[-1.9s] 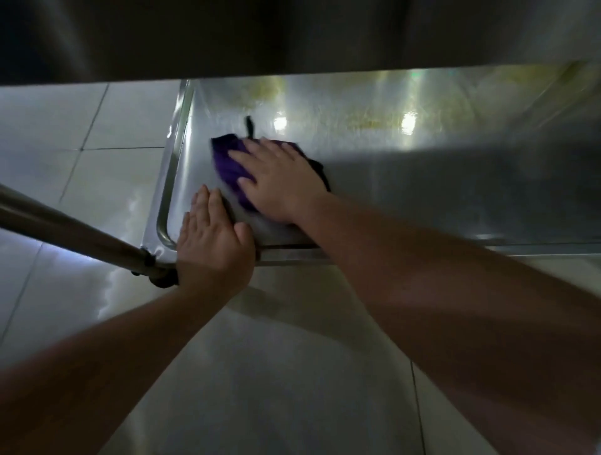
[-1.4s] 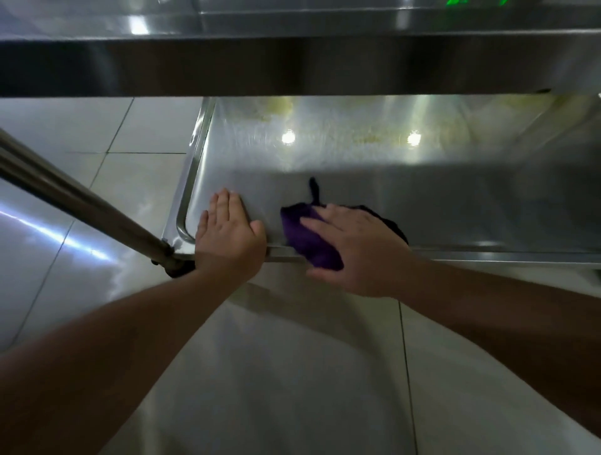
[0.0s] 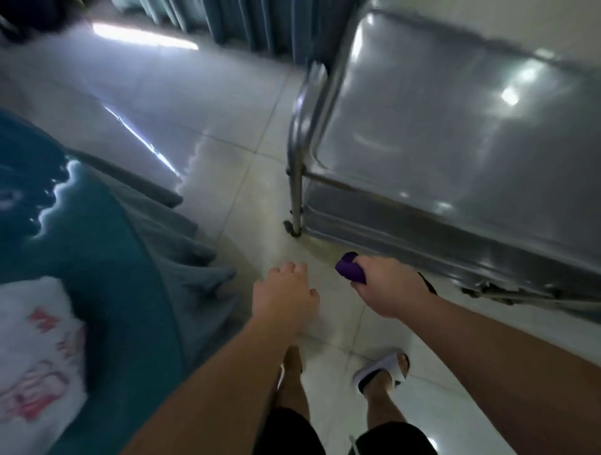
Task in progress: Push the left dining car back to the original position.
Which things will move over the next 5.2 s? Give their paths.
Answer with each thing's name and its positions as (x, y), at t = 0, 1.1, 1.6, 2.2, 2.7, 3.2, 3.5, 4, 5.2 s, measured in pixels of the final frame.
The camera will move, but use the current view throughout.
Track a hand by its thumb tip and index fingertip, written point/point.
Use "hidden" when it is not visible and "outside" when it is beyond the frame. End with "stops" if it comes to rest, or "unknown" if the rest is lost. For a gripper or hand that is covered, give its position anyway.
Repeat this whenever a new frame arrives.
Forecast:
purple cleaning cloth: (354, 269) outside outside outside outside outside outside outside outside
left hand: (314, 284)/(305, 265) outside outside outside outside outside outside outside outside
right hand: (351, 278)/(356, 269) outside outside outside outside outside outside outside outside

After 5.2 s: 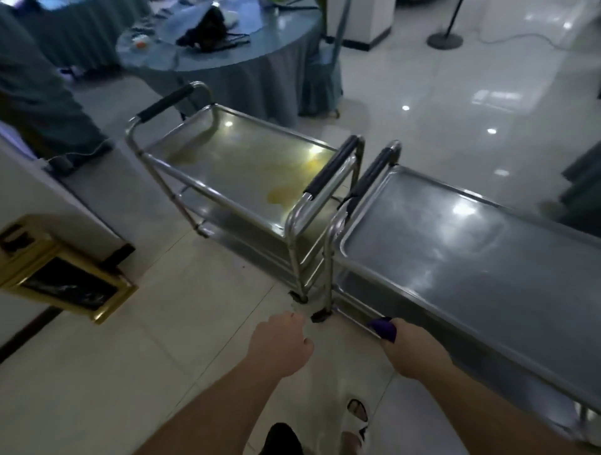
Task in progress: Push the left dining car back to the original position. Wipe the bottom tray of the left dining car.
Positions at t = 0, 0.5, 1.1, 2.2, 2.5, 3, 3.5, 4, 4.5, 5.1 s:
purple cleaning cloth: (384, 328) (404, 335) (395, 373) (392, 319) (389, 313) (405, 299) (350, 310) (353, 283) (365, 266) (341, 308)
left hand: (309, 335)/(303, 316) (334, 316)/(335, 304) (360, 342)/(358, 332) (369, 322)/(372, 312) (356, 324)/(357, 314) (338, 320)/(336, 320) (335, 299)/(333, 302) stops
right hand: (380, 335)/(385, 333) (397, 337)/(404, 343) (393, 377)/(399, 377) (387, 323)/(393, 321) (385, 316)/(391, 313) (398, 302)/(408, 299) (347, 316)/(348, 304) (350, 286)/(354, 278) (361, 267)/(365, 264) (338, 311)/(336, 302)

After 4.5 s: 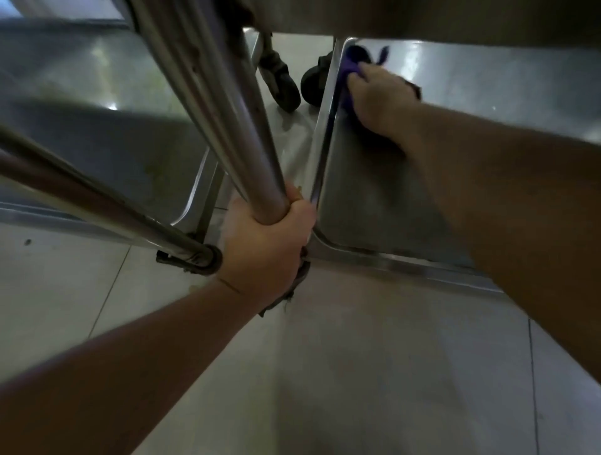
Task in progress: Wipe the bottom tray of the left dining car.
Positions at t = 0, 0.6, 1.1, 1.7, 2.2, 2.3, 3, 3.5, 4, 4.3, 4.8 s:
purple cleaning cloth: (358, 77) (339, 234) (332, 227) (439, 263) outside outside outside outside outside outside outside
left hand: (304, 207)/(292, 221) (305, 207)/(293, 221) (305, 208)/(295, 217) (305, 251)/(277, 227) (543, 363)/(528, 321) (575, 372)/(565, 326) outside outside outside outside outside
right hand: (350, 78)/(353, 78) (334, 251)/(311, 224) (320, 240)/(306, 208) (447, 292)/(423, 245) outside/(587, 272) outside outside outside outside outside outside

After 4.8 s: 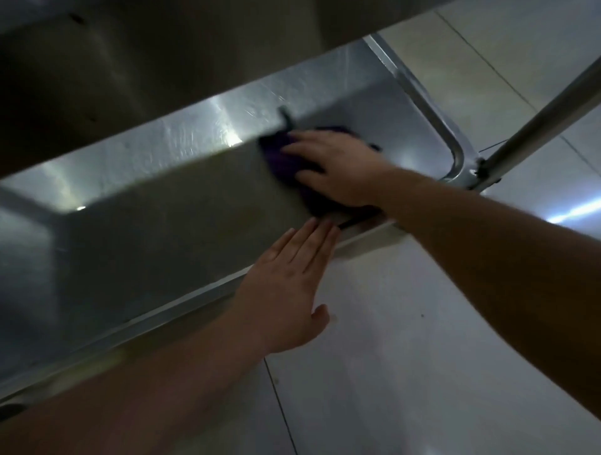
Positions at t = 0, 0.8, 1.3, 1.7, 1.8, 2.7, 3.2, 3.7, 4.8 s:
purple cleaning cloth: (295, 161) (285, 110) (356, 146) (186, 216) (219, 196) (291, 128) (24, 286) (49, 306) (81, 326)
left hand: (326, 304)/(327, 228) (233, 349)/(220, 279) (231, 360)/(221, 283) (173, 363)/(153, 298) (132, 374)/(104, 311) (65, 393)/(16, 334) (24, 384)/(4, 331) (44, 395)/outside (20, 398)/outside
right hand: (297, 175)/(285, 148) (273, 120)/(282, 106) (349, 151)/(361, 123) (182, 233)/(179, 199) (219, 206)/(217, 174) (277, 140)/(301, 115) (30, 309)/(16, 277) (45, 330)/(50, 286) (89, 360)/(78, 301)

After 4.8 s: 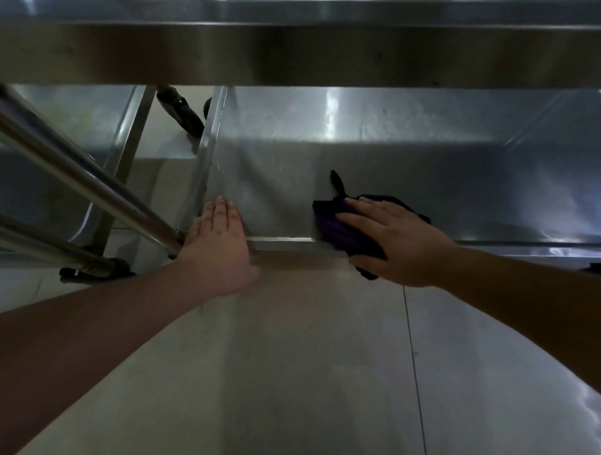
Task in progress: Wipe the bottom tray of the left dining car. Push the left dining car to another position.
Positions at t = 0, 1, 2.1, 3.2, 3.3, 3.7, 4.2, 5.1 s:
purple cleaning cloth: (346, 227) (490, 364) hidden hidden hidden hidden hidden hidden
left hand: (259, 260)/(229, 197) (410, 353)/(362, 281) unknown
right hand: (350, 254)/(341, 209) (517, 395)/(488, 357) unknown

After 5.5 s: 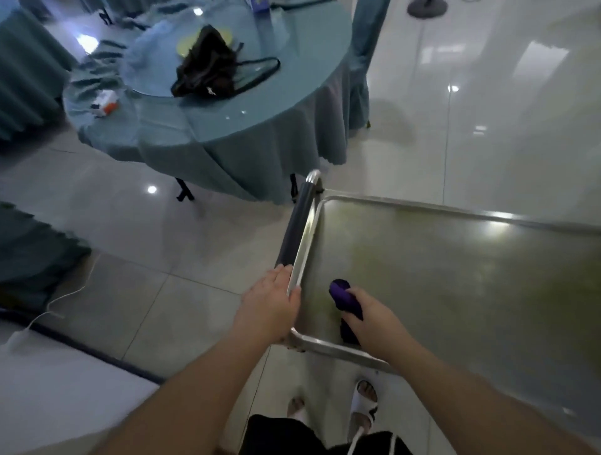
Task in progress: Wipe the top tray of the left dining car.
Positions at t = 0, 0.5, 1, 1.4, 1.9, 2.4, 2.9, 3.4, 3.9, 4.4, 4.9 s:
purple cleaning cloth: (346, 300) (302, 282) (330, 257) (333, 213) (315, 322) (340, 209) (342, 337) (373, 218) (383, 321) (406, 237) (413, 318)
left hand: (298, 282)/(289, 261) (318, 224)/(316, 201) (313, 229)/(309, 203) (316, 231)/(310, 207) (316, 232)/(308, 204) (319, 233)/(308, 206) (318, 230)/(310, 204) (319, 231)/(309, 205) (323, 234)/(318, 212) stops
right hand: (342, 311)/(341, 297) (295, 293)/(299, 272) (299, 254)/(307, 236) (309, 223)/(316, 204) (304, 336)/(298, 313) (333, 212)/(334, 199) (337, 358)/(329, 331) (367, 225)/(364, 210) (379, 340)/(369, 318) (400, 244)/(398, 229) (410, 334)/(401, 311)

